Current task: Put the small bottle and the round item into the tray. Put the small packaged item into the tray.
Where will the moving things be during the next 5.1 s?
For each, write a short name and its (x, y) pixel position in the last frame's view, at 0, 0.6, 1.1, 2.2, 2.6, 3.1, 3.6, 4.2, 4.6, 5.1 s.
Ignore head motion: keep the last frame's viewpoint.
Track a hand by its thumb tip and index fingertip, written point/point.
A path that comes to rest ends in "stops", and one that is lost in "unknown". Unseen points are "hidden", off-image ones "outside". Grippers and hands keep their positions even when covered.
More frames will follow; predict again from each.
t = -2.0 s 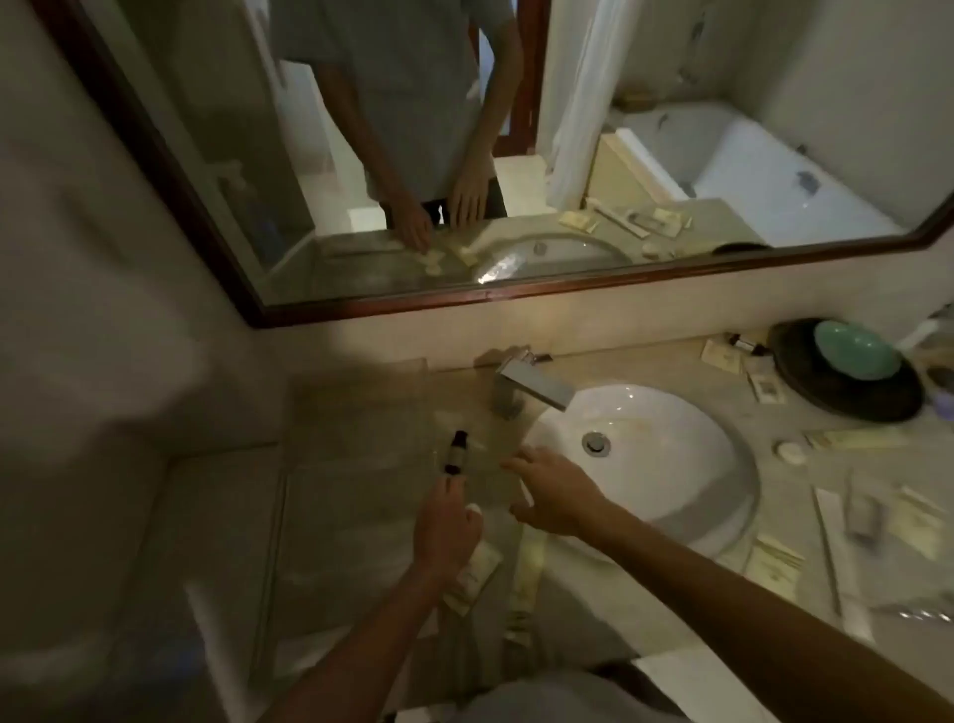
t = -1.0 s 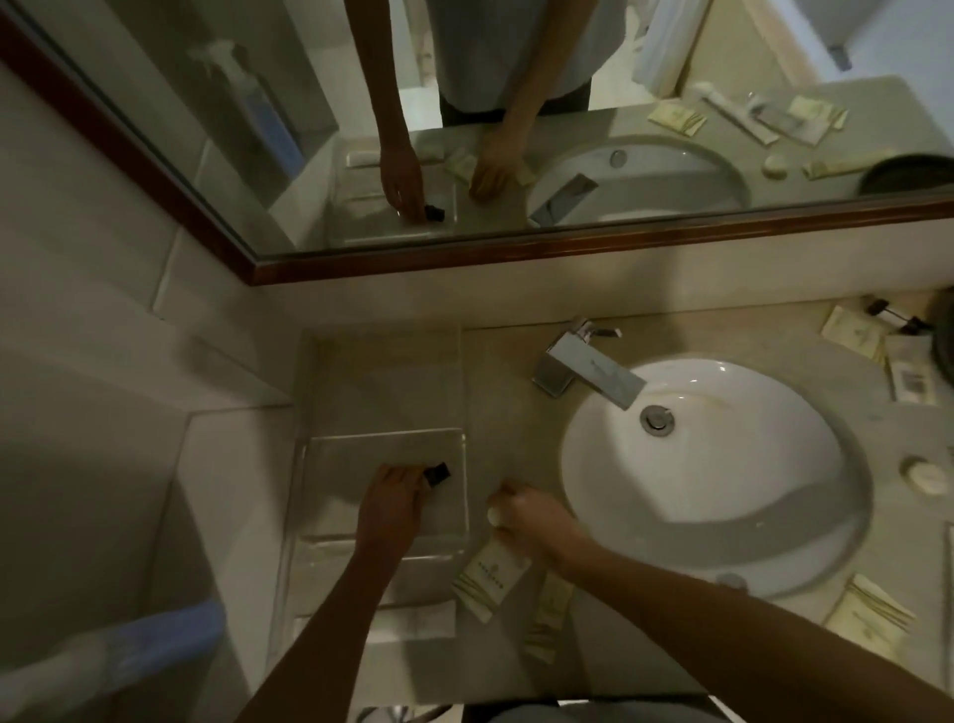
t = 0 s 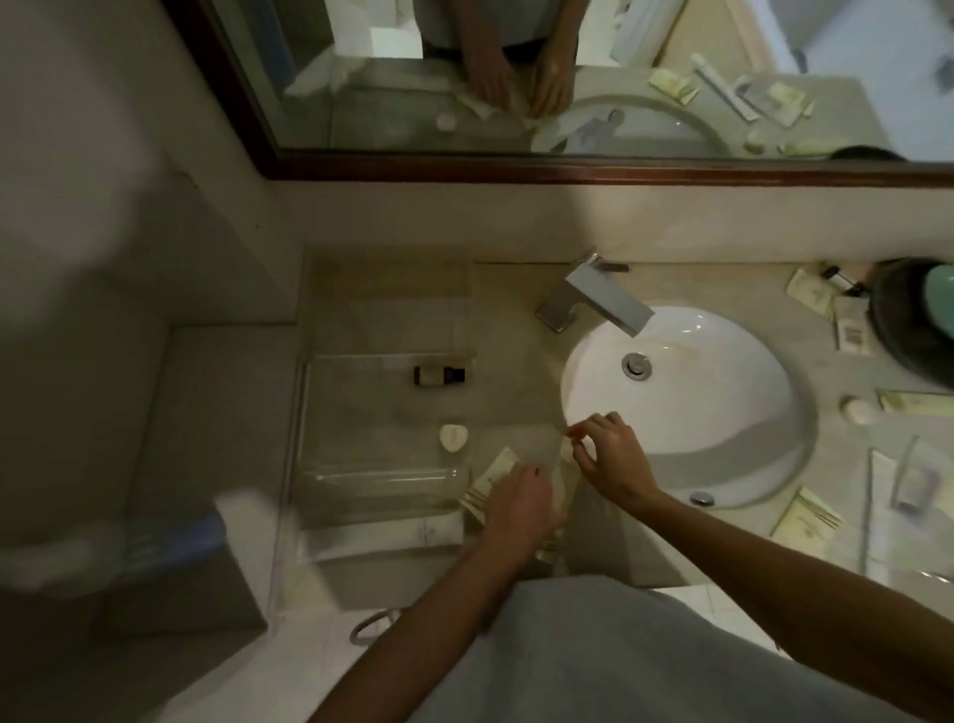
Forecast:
long yellow packet: (563, 484) (450, 428) (393, 437) (383, 443) stops
yellow striped sachet: (489, 482) (489, 482) (489, 482) (499, 473) (434, 407) (385, 393) stops
razor in clear wrapper: (920, 482) (920, 482) (920, 482) (920, 482) (920, 482) (920, 482) (920, 482) (927, 497) (875, 474) (874, 488)
left hand: (562, 509)/(542, 478) (411, 432)/(406, 431) (363, 450)/(377, 433) (505, 550)/(501, 495) (417, 431)/(419, 414) (361, 436)/(374, 407) (627, 492)/(650, 446) (828, 523)/(845, 479) (861, 502)/(857, 468) (857, 496)/(871, 480)
right hand: (578, 443)/(572, 437) (571, 449)/(563, 437) (444, 389)/(440, 378) (520, 504)/(508, 483) (477, 440)/(479, 415) (506, 473)/(497, 460) (687, 500)/(675, 483) (939, 487)/outside (930, 479)/(927, 507) (854, 413)/(858, 383)

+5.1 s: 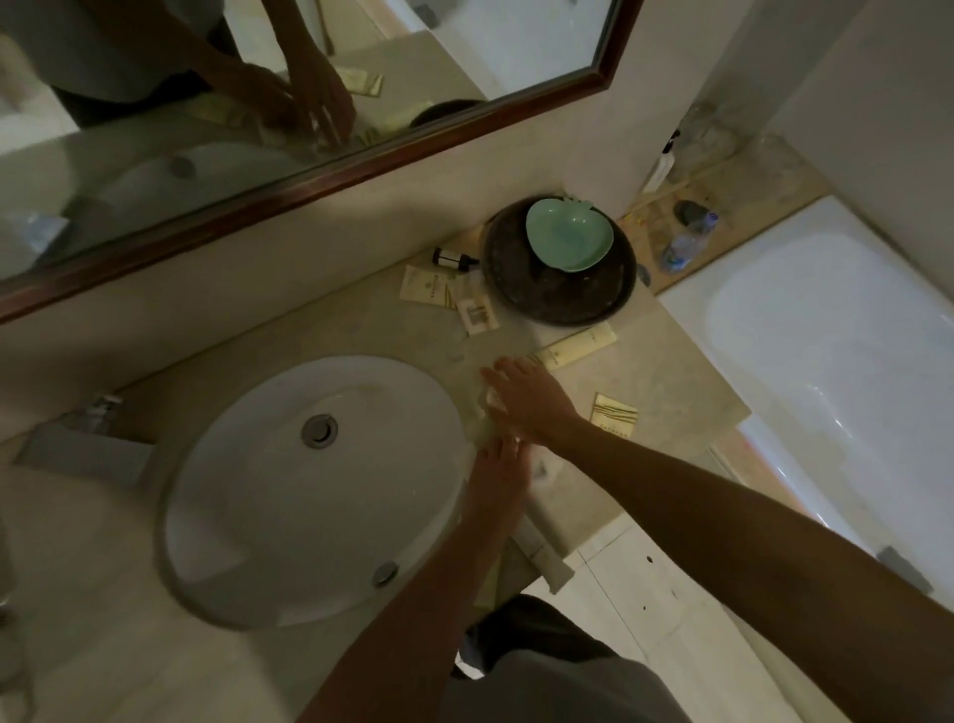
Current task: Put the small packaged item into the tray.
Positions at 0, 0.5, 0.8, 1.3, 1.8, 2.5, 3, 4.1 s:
razor in clear wrapper: (540, 468) (539, 480) (540, 486) (474, 513) (56, 703) outside outside outside
small white packet: (477, 313) (471, 324) (463, 350) (444, 361) (160, 594) outside outside outside
left hand: (520, 491)/(529, 466) (516, 507)/(523, 467) (519, 515)/(520, 471) (450, 523)/(451, 495) outside/(43, 684) outside outside outside
right hand: (487, 405)/(487, 368) (473, 340)/(466, 321) (481, 357)/(469, 337) (462, 381)/(461, 362) (192, 628)/(178, 597) outside outside outside

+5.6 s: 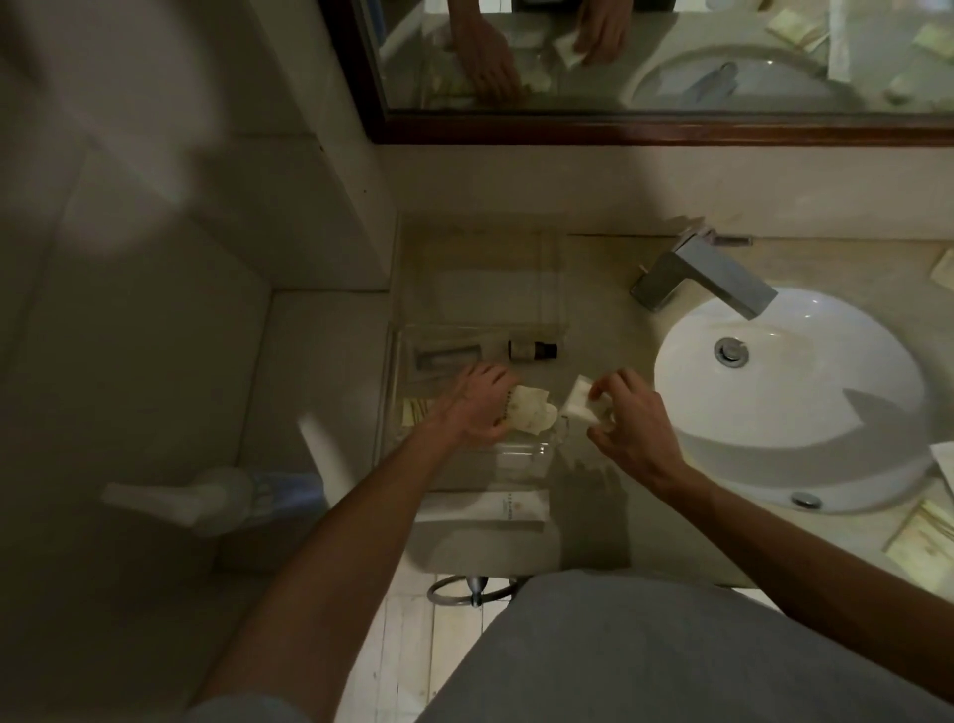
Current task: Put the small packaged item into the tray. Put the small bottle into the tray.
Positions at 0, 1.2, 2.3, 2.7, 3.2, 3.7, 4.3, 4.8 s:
yellow striped sachet: (525, 408) (459, 398) (443, 407) stops
small white packet: (583, 400) (580, 412) (462, 349) (489, 349) (458, 352) stops
small bottle with black cap: outside outside outside outside outside outside outside (832, 366)
round white soap: outside outside outside outside outside outside outside (947, 416)
left hand: (510, 421)/(513, 387) (449, 423)/(446, 381) (452, 377)/(435, 351) (475, 381)/(464, 346) (784, 457)/(812, 421) outside outside (832, 383)/(840, 359)
right hand: (586, 434)/(592, 399) (582, 448)/(589, 410) (454, 379)/(464, 311) (552, 376)/(551, 343) (921, 528)/(921, 511) outside outside (866, 434)/(859, 398)

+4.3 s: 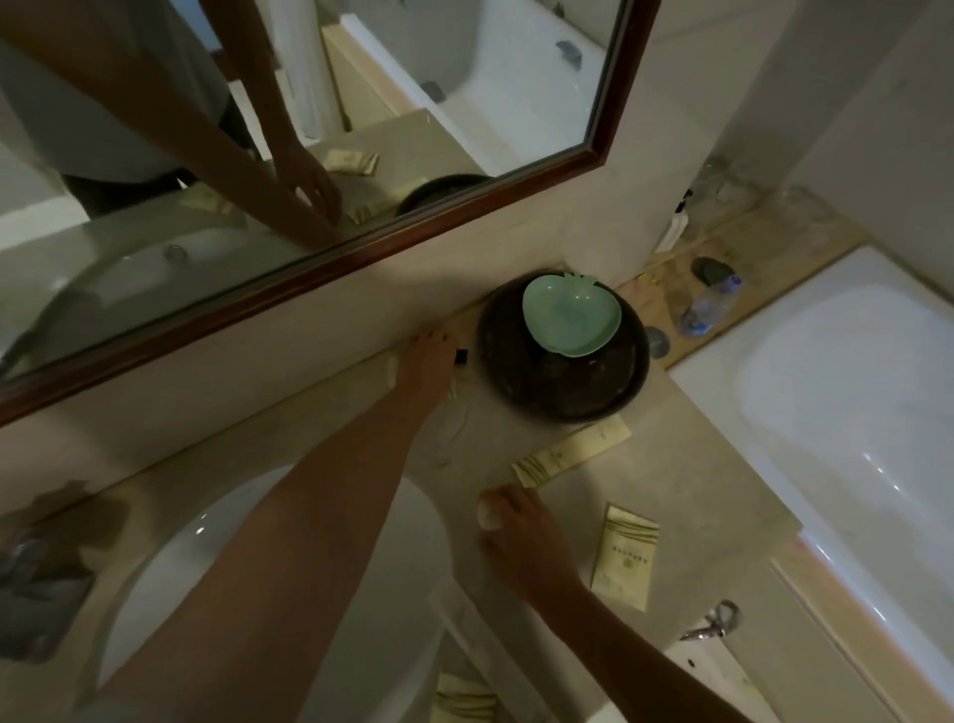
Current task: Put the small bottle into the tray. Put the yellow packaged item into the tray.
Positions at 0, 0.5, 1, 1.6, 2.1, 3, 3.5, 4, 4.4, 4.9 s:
small bottle with black cap: (452, 356) (277, 580) outside outside outside outside outside outside stops
round white soap: (489, 513) (303, 651) outside outside outside hidden hidden hidden outside outside
yellow striped sachet: (396, 373) (396, 373) (396, 373) (396, 373) (396, 373) (396, 373) (396, 373) (396, 373) (396, 373) (432, 392)
left hand: (443, 359)/(449, 343) (277, 608)/(272, 575) outside outside outside outside outside outside (279, 646)/(287, 587) (444, 410)/(435, 370)
right hand: (485, 531)/(483, 496) (314, 667)/(298, 619) outside outside outside outside outside outside (418, 571)/(417, 545) (576, 512)/(572, 477)

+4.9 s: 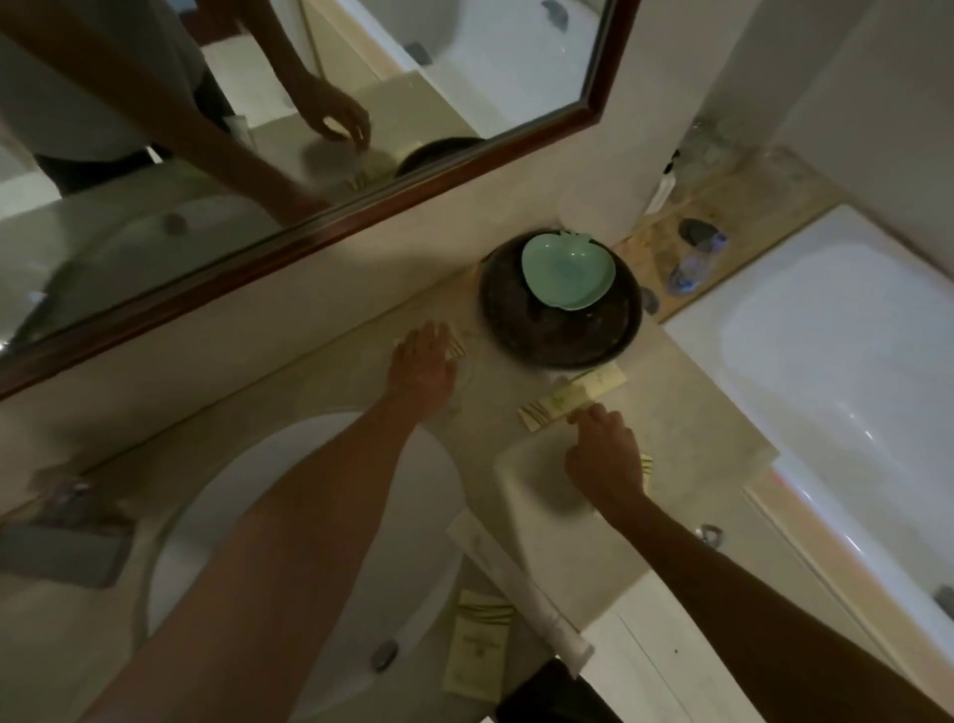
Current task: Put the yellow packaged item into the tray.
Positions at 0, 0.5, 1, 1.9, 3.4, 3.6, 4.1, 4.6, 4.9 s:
yellow striped sachet: (438, 347) (497, 439) (491, 449) (504, 457) (478, 527) (306, 607) outside outside outside
yellow striped sachet: (642, 473) (530, 495) (516, 478) (518, 471) (480, 530) (314, 609) outside outside outside
long yellow packet: (571, 395) (571, 395) (571, 395) (561, 401) (480, 455) (343, 521) outside outside outside
left hand: (451, 363)/(441, 326) (484, 456)/(486, 418) (460, 446)/(463, 418) (512, 470)/(468, 427) (463, 568)/(466, 509) (288, 665)/(283, 601) outside outside outside
right hand: (578, 448)/(573, 418) (541, 483)/(544, 439) (531, 507)/(527, 453) (584, 427)/(568, 388) (485, 486)/(497, 466) (342, 564)/(354, 527) outside outside outside

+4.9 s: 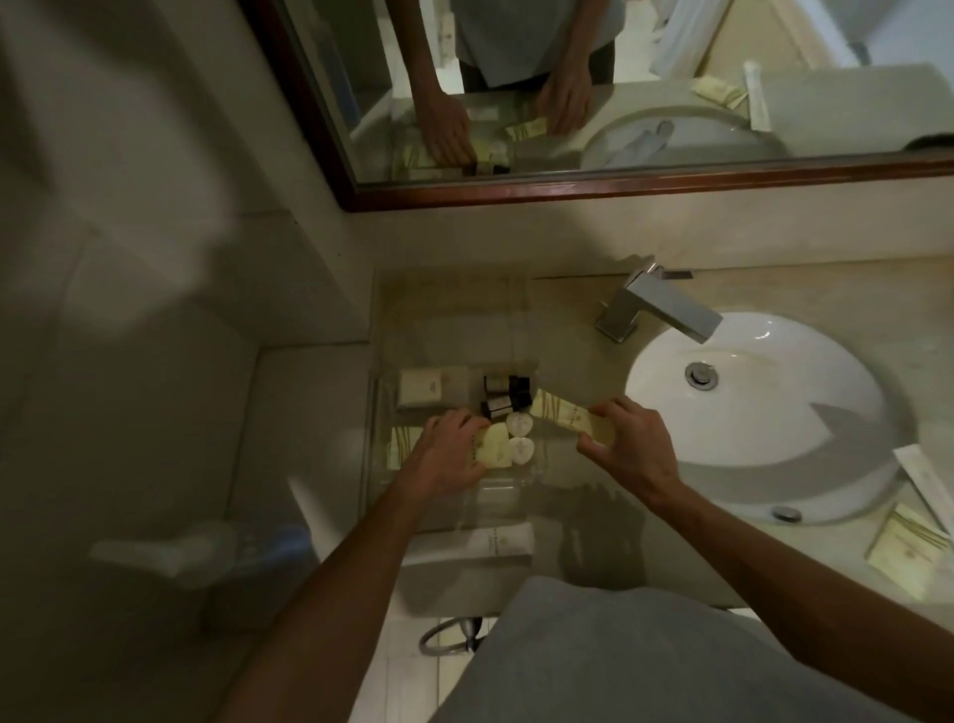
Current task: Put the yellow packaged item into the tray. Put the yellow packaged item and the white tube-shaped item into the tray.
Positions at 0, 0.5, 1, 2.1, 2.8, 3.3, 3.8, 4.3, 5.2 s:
yellow striped sachet: (490, 444) (472, 451) stops
yellow striped sachet: (492, 447) (472, 453) stops
long yellow packet: (569, 414) (465, 431) (477, 428) (477, 428) (477, 428) (477, 428) (477, 428) (477, 428) (474, 417)
yellow striped sachet: (908, 550) (908, 550) (908, 550) (883, 532) (672, 544) (661, 541) (564, 514) stops
long white tube-shaped packet: (927, 484) (927, 484) (927, 484) (927, 484) (927, 484) (875, 495) (596, 467) (596, 466) hidden
left hand: (487, 466)/(490, 420) (419, 462)/(413, 433) (440, 466)/(437, 432) (690, 523)/(690, 484) (664, 576)/(662, 508) (653, 559)/(648, 528) (561, 536)/(551, 478) (430, 456)/(412, 437) (433, 460)/(428, 426)
right hand: (577, 438)/(590, 413) (477, 443)/(483, 419) (533, 454)/(533, 419) (857, 531)/(915, 544) (734, 517)/(746, 488) (894, 531)/(919, 534) (622, 487)/(625, 474) (593, 481)/(604, 456) (506, 438)/(507, 416)

